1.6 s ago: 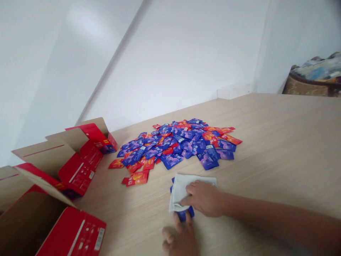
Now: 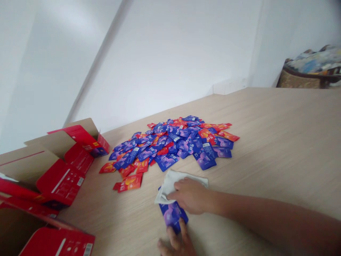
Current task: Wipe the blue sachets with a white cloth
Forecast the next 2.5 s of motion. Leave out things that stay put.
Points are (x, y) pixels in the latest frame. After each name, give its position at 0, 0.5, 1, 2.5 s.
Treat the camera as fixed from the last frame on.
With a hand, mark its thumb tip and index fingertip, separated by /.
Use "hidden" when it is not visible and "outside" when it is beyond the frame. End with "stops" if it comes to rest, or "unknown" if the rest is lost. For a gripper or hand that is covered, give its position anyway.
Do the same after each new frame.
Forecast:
white cloth: (176, 185) (171, 201) (173, 176) (174, 180)
blue sachet: (173, 212) (175, 227) (171, 209) (170, 212)
right hand: (177, 202)/(172, 200) (177, 226)/(170, 221) (179, 186)/(170, 181) (178, 191)/(171, 189)

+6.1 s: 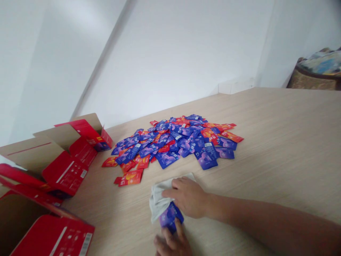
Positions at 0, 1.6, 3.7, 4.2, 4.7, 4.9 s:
white cloth: (165, 195) (163, 208) (173, 181) (169, 185) (164, 202) (172, 182)
blue sachet: hidden (174, 226) hidden hidden (172, 226) (165, 212)
right hand: (174, 200)/(165, 195) (176, 223)/(165, 220) (178, 196)/(169, 189) (177, 201)/(168, 196) (172, 225)/(164, 220) (178, 198)/(169, 196)

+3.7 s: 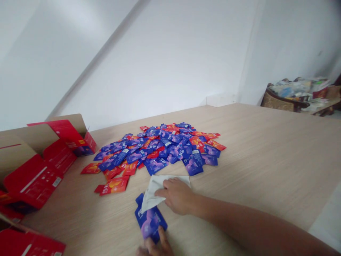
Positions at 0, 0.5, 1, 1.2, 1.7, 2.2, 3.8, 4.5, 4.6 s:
white cloth: (161, 188) (156, 192) (150, 210) (159, 190) (151, 205) (148, 216) (143, 200) (142, 202) (146, 196)
blue sachet: hidden hidden (156, 237) (150, 222) (153, 232) (157, 241) (146, 220) (148, 222) (145, 219)
right hand: (165, 204)/(156, 196) (164, 209)/(154, 204) (157, 235)/(148, 230) (165, 206)/(156, 204) (158, 227)/(148, 224) (155, 239)/(146, 233) (148, 215)/(140, 212) (147, 222)/(140, 219) (150, 213)/(143, 211)

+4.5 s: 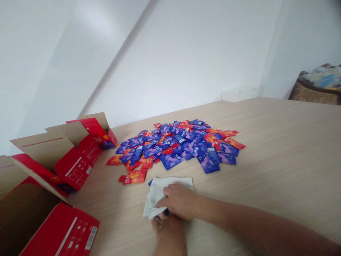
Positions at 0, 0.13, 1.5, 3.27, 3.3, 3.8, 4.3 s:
white cloth: (160, 193) (163, 188) (173, 173) (186, 177) (186, 177) (186, 177) (181, 172)
blue sachet: (166, 211) (163, 208) (160, 199) (116, 217) stops
blue sachet: (171, 161) (171, 161) (171, 161) hidden hidden (174, 160) (167, 171)
left hand: (169, 220)/(170, 211) (167, 219)/(168, 208) (160, 233)/(165, 215) unknown
right hand: (165, 211)/(159, 208) (168, 204)/(161, 201) (178, 180)/(171, 177) (194, 186)/(189, 184) (194, 186)/(189, 184) (194, 186)/(190, 184) (189, 174)/(182, 170)

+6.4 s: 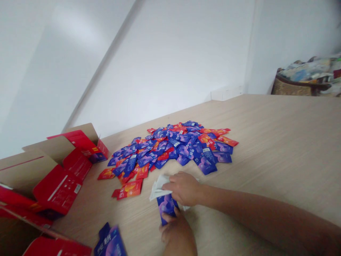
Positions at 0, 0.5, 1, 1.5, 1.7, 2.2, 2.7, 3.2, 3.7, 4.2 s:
white cloth: (163, 186) (171, 177) (164, 192) (162, 193) (163, 193) (164, 194) (166, 186) (163, 197) (167, 182) (165, 190)
blue sachet: hidden (168, 205) (168, 215) (169, 214) (169, 216) (169, 216) (168, 212) (169, 220) (168, 208) (169, 214)
right hand: (172, 196)/(165, 191) (173, 189)/(169, 186) (170, 208)/(164, 207) (172, 207)/(162, 202) (173, 209)/(164, 206) (173, 208)/(164, 205) (173, 201)/(165, 198) (174, 212)/(164, 210) (173, 195)/(166, 193) (172, 207)/(163, 204)

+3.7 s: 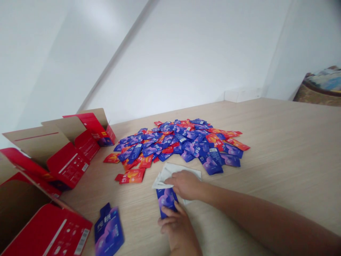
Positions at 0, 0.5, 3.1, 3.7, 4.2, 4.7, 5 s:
white cloth: (169, 175) (166, 182) (171, 175) (168, 169) (162, 179) (162, 172) (163, 181)
right hand: (174, 188)/(167, 185) (172, 199)/(163, 195) (178, 184)/(177, 177) (171, 184)/(168, 181) (166, 195)/(165, 191) (172, 178)/(165, 175) (171, 187)/(163, 187)

